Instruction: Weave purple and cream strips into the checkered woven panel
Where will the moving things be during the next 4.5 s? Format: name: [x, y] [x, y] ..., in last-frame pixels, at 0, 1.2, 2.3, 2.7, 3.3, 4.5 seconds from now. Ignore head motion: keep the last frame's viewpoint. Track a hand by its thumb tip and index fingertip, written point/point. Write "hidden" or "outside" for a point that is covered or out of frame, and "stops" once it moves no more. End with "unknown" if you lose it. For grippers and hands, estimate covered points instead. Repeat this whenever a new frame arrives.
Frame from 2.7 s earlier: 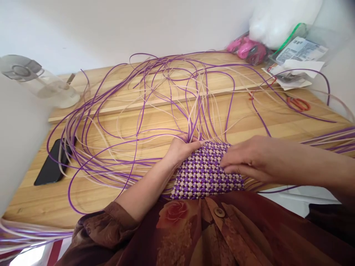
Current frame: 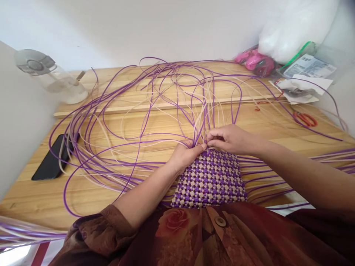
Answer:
cream weaving strip: [206, 134] [209, 135] [204, 138] [203, 139] [184, 143] [211, 156]
left hand: [211, 146]/[205, 151] [214, 153]/[202, 153] [209, 152]/[200, 152] [213, 152]/[202, 152] [212, 152]/[206, 145] [209, 148]/[203, 151]

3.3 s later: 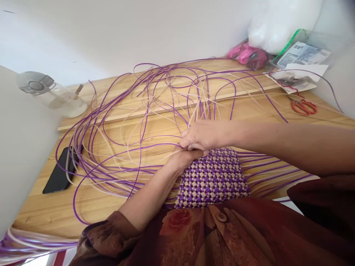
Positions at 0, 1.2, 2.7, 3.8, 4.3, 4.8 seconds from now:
cream weaving strip: [182, 144] [210, 154] [215, 141] hidden hidden hidden
left hand: [210, 151]/[204, 144] [207, 147]/[202, 151] [206, 146]/[201, 152] [211, 150]/[204, 151] [209, 150]/[204, 151] [210, 146]/[208, 146]
right hand: [193, 147]/[197, 151] [214, 163]/[216, 164] [210, 144]/[215, 155] [208, 137]/[203, 139] [209, 126]/[205, 128] unknown

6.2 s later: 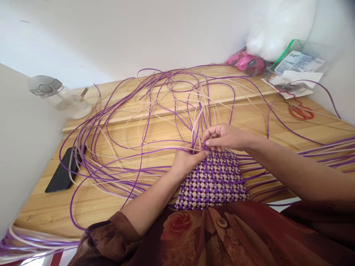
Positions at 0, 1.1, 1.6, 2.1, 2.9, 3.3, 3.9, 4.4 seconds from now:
purple weaving strip: [205, 146] [214, 142] [203, 132] [209, 141] [209, 151] [206, 152] [205, 153] [210, 153]
right hand: [207, 145]/[204, 144] [213, 153]/[218, 153] [201, 135]/[203, 126] [213, 141]/[210, 142] [212, 147]/[214, 151] [206, 146]/[212, 152] [205, 147]/[209, 153] [212, 148]/[218, 155]

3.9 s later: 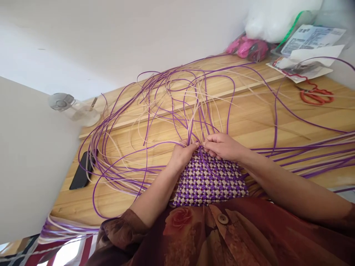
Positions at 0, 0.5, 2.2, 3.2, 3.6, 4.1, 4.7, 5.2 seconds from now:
purple weaving strip: [203, 150] [208, 149] [210, 138] [231, 123] [218, 139] [201, 150] [197, 141] [185, 139]
right hand: [202, 144]/[206, 150] [209, 145]/[215, 151] [210, 140]/[211, 141] [248, 111]/[239, 107] [220, 140]/[220, 142] [205, 150]/[207, 153] [201, 141]/[196, 141] [172, 138]/[189, 146]

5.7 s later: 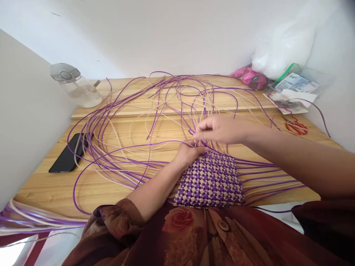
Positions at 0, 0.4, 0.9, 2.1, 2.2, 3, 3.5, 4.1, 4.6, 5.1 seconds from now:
purple weaving strip: [193, 134] [189, 126] [186, 124] [196, 137] [196, 137] [190, 142] [195, 140] [210, 153] [210, 155] [206, 155]
right hand: [194, 135]/[198, 141] [192, 127]/[197, 134] [193, 134]/[200, 137] [199, 135]/[203, 137] [200, 138]/[202, 140] [199, 143]/[199, 146] [198, 138]/[202, 142] [212, 156]/[216, 160] [212, 159]/[218, 165] [208, 160]/[210, 164]

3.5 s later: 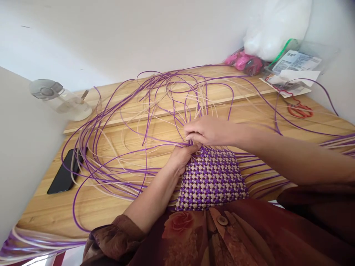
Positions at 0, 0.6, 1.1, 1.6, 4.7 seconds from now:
purple weaving strip: [190, 141] [208, 153] [208, 155] [204, 156] hidden
left hand: [206, 144]/[201, 142] [206, 147]/[202, 150] [206, 146]/[200, 150] [205, 147]/[201, 150] [195, 136]/[198, 148]
right hand: [192, 139]/[197, 143] [210, 156]/[215, 160] [210, 160]/[217, 165] [207, 162]/[209, 165] [192, 179]/[184, 184]

